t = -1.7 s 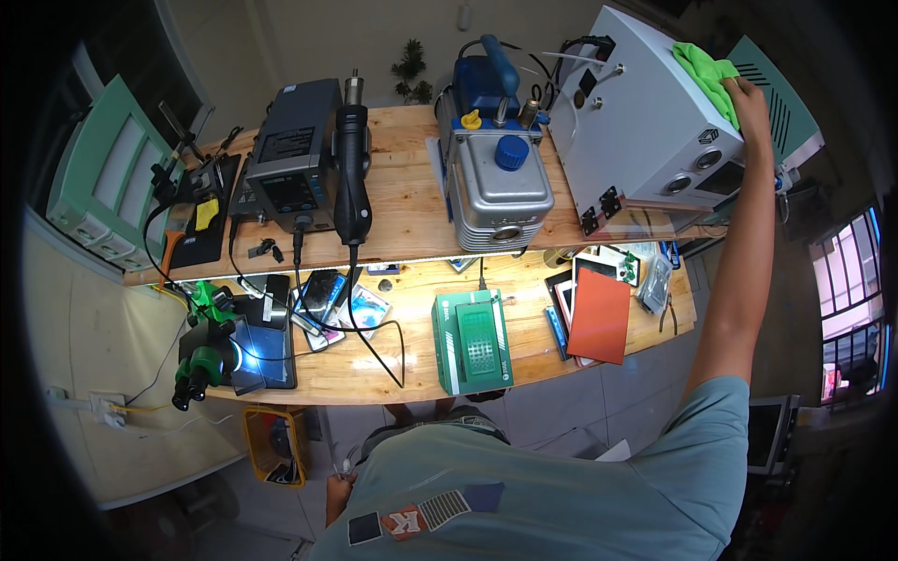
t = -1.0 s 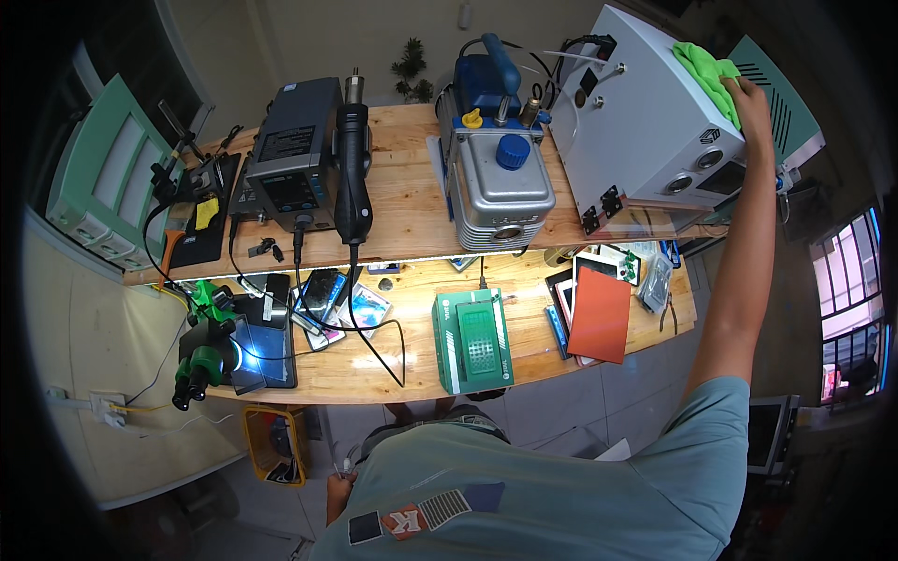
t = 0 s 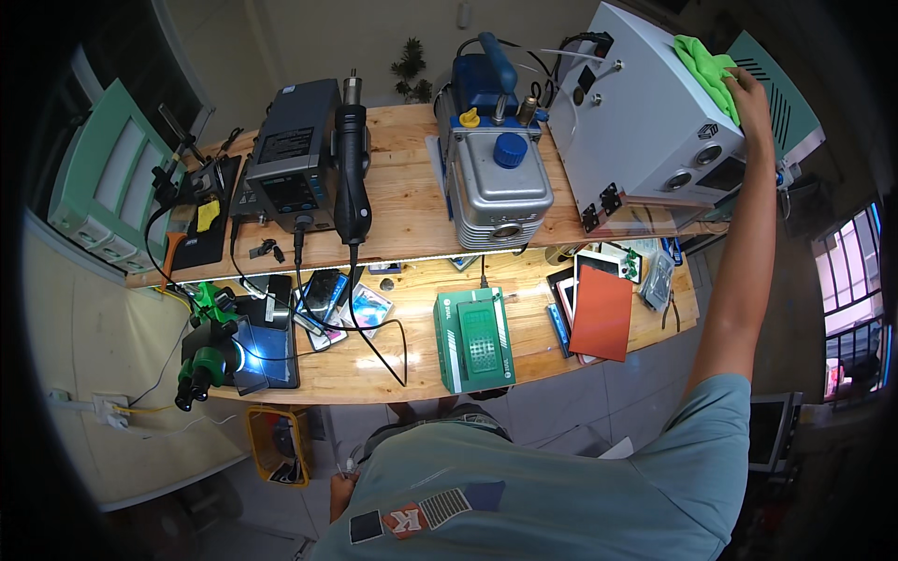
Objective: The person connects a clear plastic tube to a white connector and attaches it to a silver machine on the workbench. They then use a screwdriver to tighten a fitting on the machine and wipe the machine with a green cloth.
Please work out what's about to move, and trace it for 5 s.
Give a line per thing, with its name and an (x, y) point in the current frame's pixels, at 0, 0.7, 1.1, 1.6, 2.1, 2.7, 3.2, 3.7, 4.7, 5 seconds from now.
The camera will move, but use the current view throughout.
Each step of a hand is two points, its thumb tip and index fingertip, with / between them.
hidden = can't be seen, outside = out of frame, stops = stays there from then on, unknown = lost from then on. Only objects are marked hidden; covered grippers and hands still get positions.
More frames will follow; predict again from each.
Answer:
clear plastic tubing with white connector: (349, 464) (331, 461) (389, 408) (461, 450) (566, 442) (583, 426) (552, 401) (538, 437) (529, 436) (548, 453)
left hand: (357, 472)/(354, 481) (342, 478)/(323, 475) (399, 438)/(380, 414) (456, 480)/(464, 457) (563, 461)/(549, 462) (439, 453)/(435, 452) (398, 416)/(396, 419) (380, 365)/(374, 367) (399, 318)/(394, 317) (413, 278)/(417, 268)
right hand: (724, 74)/(723, 74) (767, 69)/(770, 70) (577, 369)/(579, 371) (442, 458)/(442, 444) (560, 460)/(554, 451) (570, 434)/(579, 434) (543, 416)/(554, 421) (525, 440)/(532, 452) (515, 443)/(524, 453) (533, 457)/(537, 468)

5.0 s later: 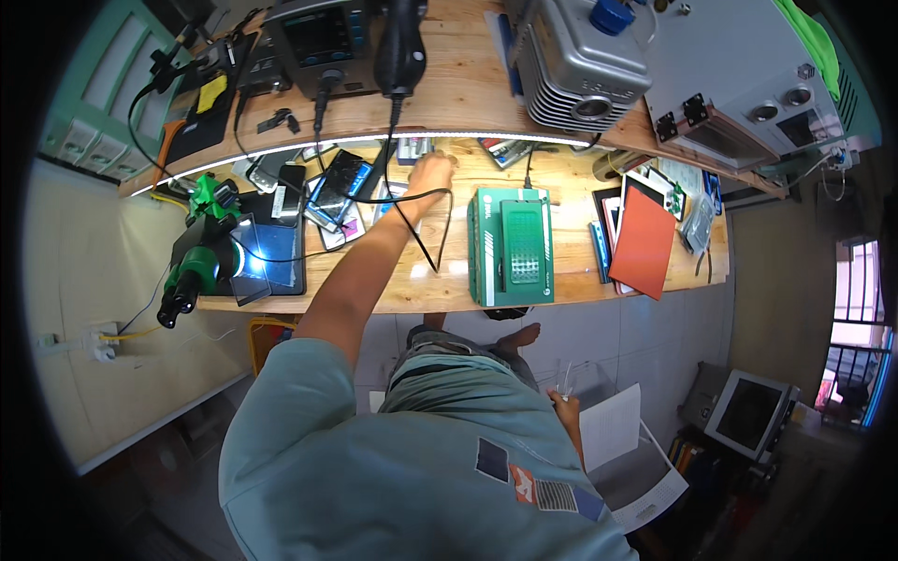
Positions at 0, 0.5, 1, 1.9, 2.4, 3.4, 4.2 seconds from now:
clear plastic tubing with white connector: (565, 388) (570, 422) (581, 402) (575, 394) (576, 384) (582, 386) (570, 391)
black hot air gun cable: (436, 268) (436, 268) (436, 268) (436, 268) (427, 291) (513, 34) outside
left hand: (447, 173)/(452, 163) (440, 165)/(439, 160) (442, 169)/(433, 172) (384, 218)/(380, 213) (427, 241)/(441, 224) (467, 128)/(451, 107) (437, 79)/(426, 43)
right hand: (550, 390)/(551, 404) (554, 426)/(556, 434) (564, 403)/(569, 416) (559, 395)/(564, 406) (562, 386)/(566, 395) (567, 383)/(569, 392) (557, 391)/(558, 401)

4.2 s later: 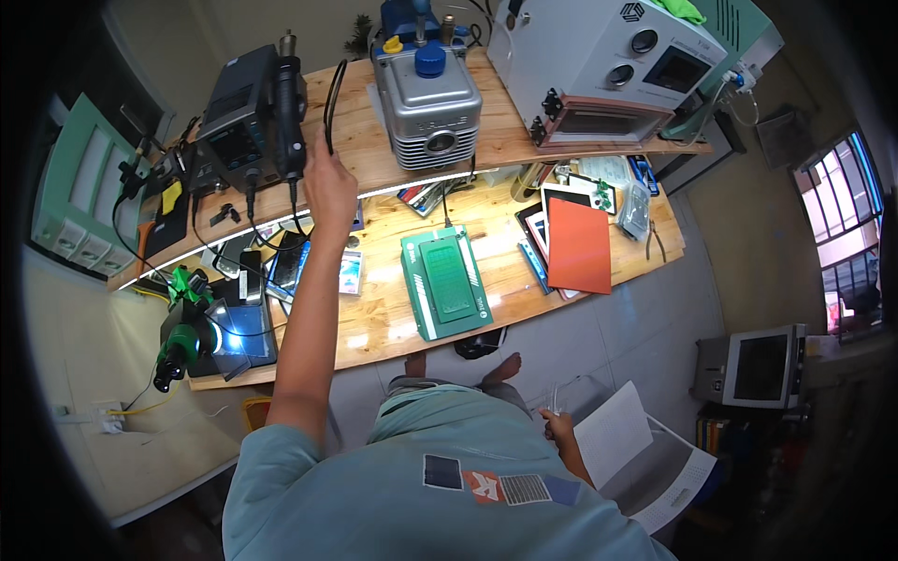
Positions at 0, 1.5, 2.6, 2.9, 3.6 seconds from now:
black hot air gun cable: (337, 81) (376, 90) stops
left hand: (339, 154)/(325, 126) (374, 109)/(347, 103) (342, 270)/(320, 263) (338, 273)/(334, 260) (612, 107)/(612, 86)

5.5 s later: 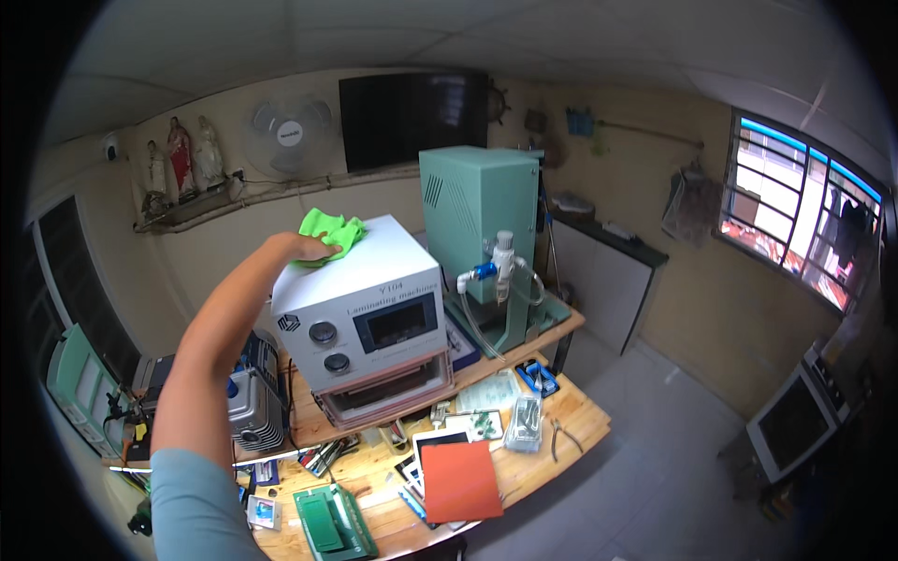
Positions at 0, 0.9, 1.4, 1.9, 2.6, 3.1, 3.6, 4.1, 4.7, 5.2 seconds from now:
green cloth: (330, 234) (363, 161) (457, 142) (484, 150) (453, 150) (362, 236) stops
left hand: (338, 250)/(324, 238) (351, 174)/(347, 172) (468, 149)/(444, 149) (490, 150)/(487, 154) (448, 156)/(447, 149) (374, 218)/(358, 202) (327, 240)/(348, 216) (310, 556)/(310, 558) (313, 560)/outside (308, 556)/outside
right hand: (597, 554)/(604, 551) (616, 469)/(622, 465) (625, 461)/(631, 460) (629, 457)/(635, 457) (617, 465)/(623, 465) (602, 500)/(607, 502) outside outside outside outside

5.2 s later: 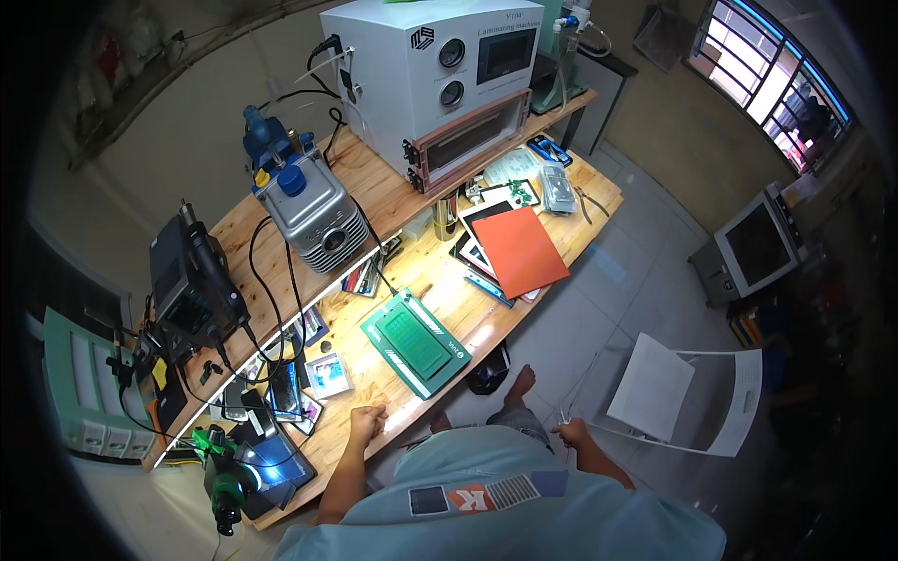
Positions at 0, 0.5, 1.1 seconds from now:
clear plastic tubing with white connector: (564, 418) (542, 399) (538, 410)
right hand: (552, 430)/(562, 431) (531, 412)/(541, 414) (527, 422)/(538, 425)

